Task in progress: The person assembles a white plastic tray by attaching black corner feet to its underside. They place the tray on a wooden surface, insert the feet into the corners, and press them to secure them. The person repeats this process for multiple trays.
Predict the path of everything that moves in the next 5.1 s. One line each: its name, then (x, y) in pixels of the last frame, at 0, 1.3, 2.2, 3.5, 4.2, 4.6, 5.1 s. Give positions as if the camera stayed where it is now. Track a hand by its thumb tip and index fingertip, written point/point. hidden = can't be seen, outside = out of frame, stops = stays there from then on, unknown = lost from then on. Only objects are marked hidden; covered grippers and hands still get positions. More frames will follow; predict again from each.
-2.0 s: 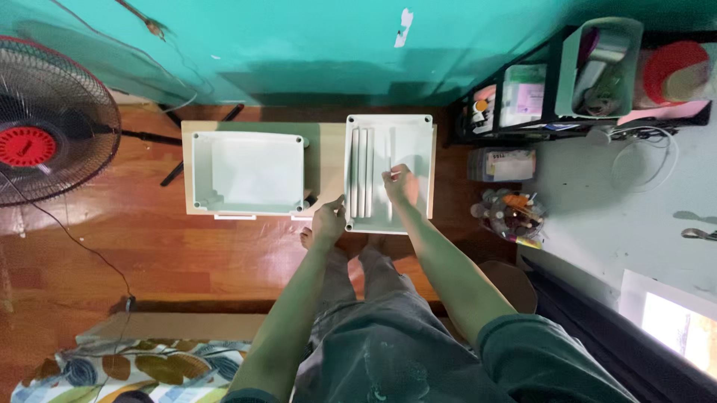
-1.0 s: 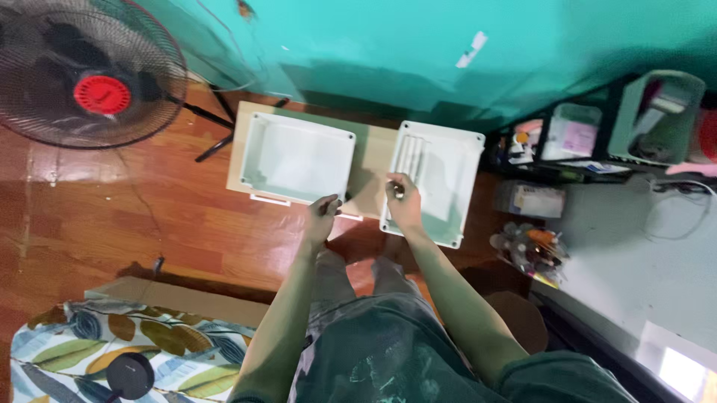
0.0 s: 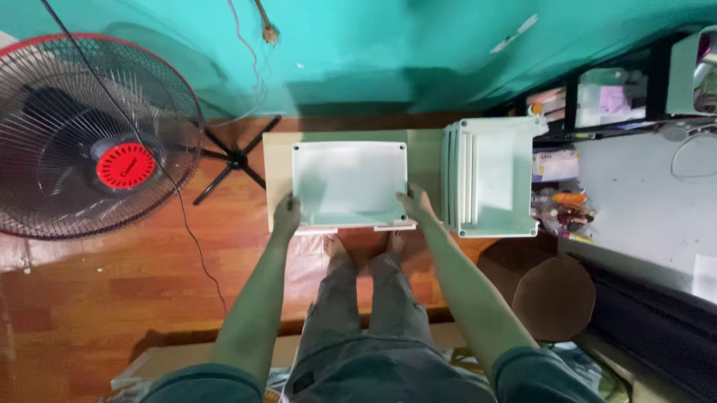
white plastic tray: (350, 185) (395, 186) (391, 183) (362, 192) (366, 187) stops
black caster wheel with white stem: hidden hidden (476, 215) (411, 226) (413, 221) (410, 216) (415, 218)
black caster wheel with white stem: hidden hidden (489, 130) (413, 159) (417, 156) stops
black caster wheel with white stem: hidden hidden (312, 243) (317, 225) (324, 222) stops
left hand: (298, 197)/(296, 190) (315, 205)/(318, 197) (299, 198)/(296, 172) (323, 196)/(316, 186) (363, 204)/(363, 189) (397, 217)/(398, 188) (395, 221)/(397, 191)
right hand: (397, 192)/(397, 186) (466, 194)/(459, 191) (487, 195)/(484, 188) (409, 196)/(416, 186) (423, 206)/(431, 201) (414, 207)/(413, 215) (414, 224)/(415, 208)

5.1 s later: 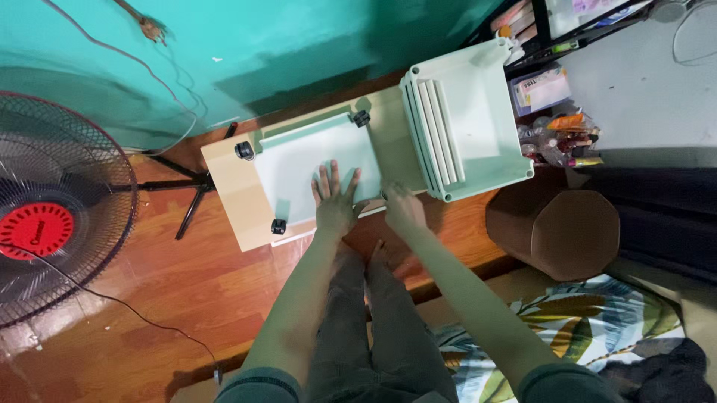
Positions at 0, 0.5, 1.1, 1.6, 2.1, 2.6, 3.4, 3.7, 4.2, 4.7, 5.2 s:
right hand: (388, 200)/(384, 182) (379, 213)/(366, 202) (388, 208)/(381, 188) (384, 201)/(376, 187) (376, 195)/(381, 201) (383, 196)/(395, 201) (383, 204)/(381, 196) (388, 189)/(393, 188) (380, 204)/(377, 194) (386, 212)/(379, 206) (383, 205)/(376, 194)

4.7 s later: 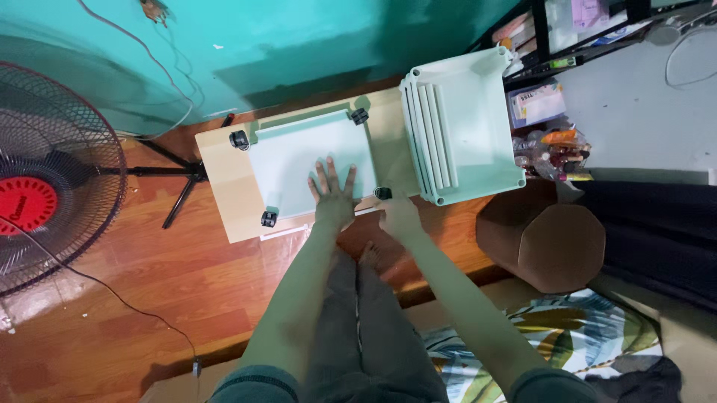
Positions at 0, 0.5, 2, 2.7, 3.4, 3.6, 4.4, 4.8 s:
black caster wheel with white stem: (383, 194) (382, 189) (461, 190) (462, 132) (460, 114) stops
left hand: (360, 200)/(352, 166) (360, 199)/(353, 166) (393, 181)/(393, 174) (461, 151)/(455, 150) (406, 152)/(409, 148) (373, 156)/(374, 151) (347, 176)/(318, 118) (347, 178)/(319, 118)
right hand: (381, 210)/(375, 204) (379, 203)/(372, 192) (468, 186)/(458, 186) (466, 124)/(467, 131) (442, 135)/(439, 127) (392, 149)/(394, 140) (351, 127)/(360, 128) (360, 128)/(362, 123)

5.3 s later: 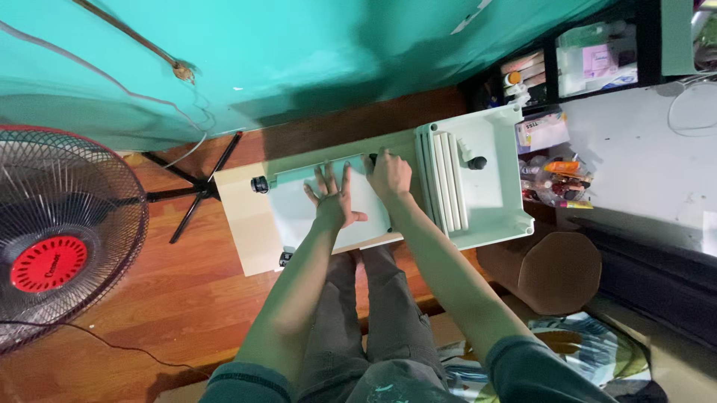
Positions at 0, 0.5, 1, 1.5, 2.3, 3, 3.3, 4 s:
right hand: (368, 162)/(382, 166) (378, 160)/(388, 151) (370, 158)/(386, 136) (366, 178)/(370, 153) (369, 153)/(381, 162) (372, 169)/(370, 173) (371, 153)/(382, 161) (373, 160)/(374, 158)

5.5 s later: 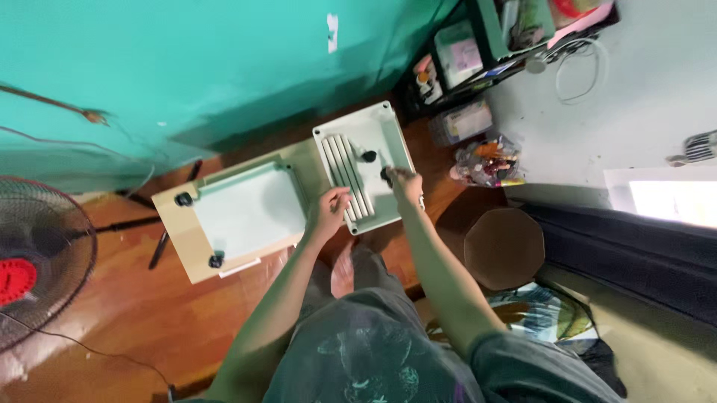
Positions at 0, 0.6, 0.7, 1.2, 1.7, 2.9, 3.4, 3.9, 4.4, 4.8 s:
black caster wheel with white stem: (387, 175) (384, 160) (383, 159) (375, 161) stops
black caster wheel with white stem: (216, 260) (216, 260) (216, 260) (216, 260) (216, 260) (221, 269) (213, 278) (214, 279) (206, 283) (215, 277)
left hand: (347, 195)/(350, 189) (361, 193)/(363, 188) (360, 193)/(361, 189) (334, 201)/(338, 196) (244, 267)/(249, 259) (203, 275)/(185, 267) (199, 290)/(189, 282) (206, 301)/(199, 282) (201, 292)/(181, 284) (192, 283)/(196, 297)
right hand: (388, 170)/(389, 174) (386, 157)/(390, 154) (387, 158)/(393, 155) (354, 198)/(352, 200) (281, 233)/(279, 232) (217, 277)/(189, 252) (216, 282)/(186, 257) stops

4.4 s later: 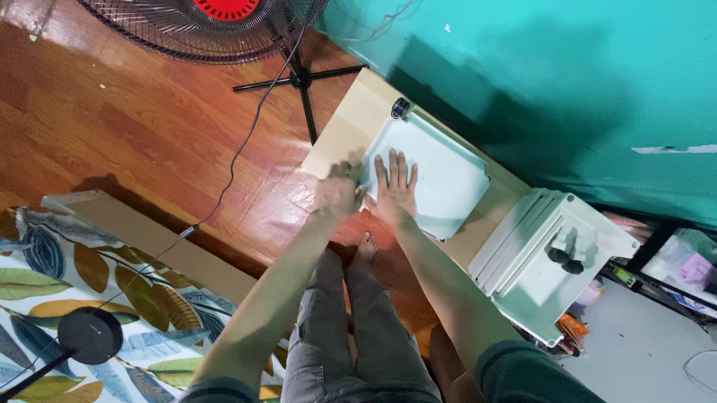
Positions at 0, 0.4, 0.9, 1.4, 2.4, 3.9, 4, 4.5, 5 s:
white plastic tray: (427, 175) (426, 173) (425, 172) (425, 171) (426, 174) (427, 172) (427, 174) (434, 174) (477, 193)
black caster wheel with white stem: (348, 177) (358, 182) (353, 174) (358, 181) (349, 174) (356, 184) (356, 187) (348, 183) (428, 224)
left hand: (361, 191)/(355, 166) (363, 176)/(348, 188) (354, 165)/(342, 179) (363, 180)/(352, 188) (355, 187)/(355, 178) (370, 179)/(352, 191) (369, 177)/(356, 196) (365, 186)/(359, 204) (448, 251)/(449, 224)
right hand: (366, 196)/(380, 156) (366, 196)/(380, 156) (366, 195)/(380, 154) (366, 196)/(381, 153) (368, 193)/(382, 153) (370, 197)/(383, 155) (370, 193)/(383, 153) (381, 197)/(391, 153) (445, 239)/(467, 224)

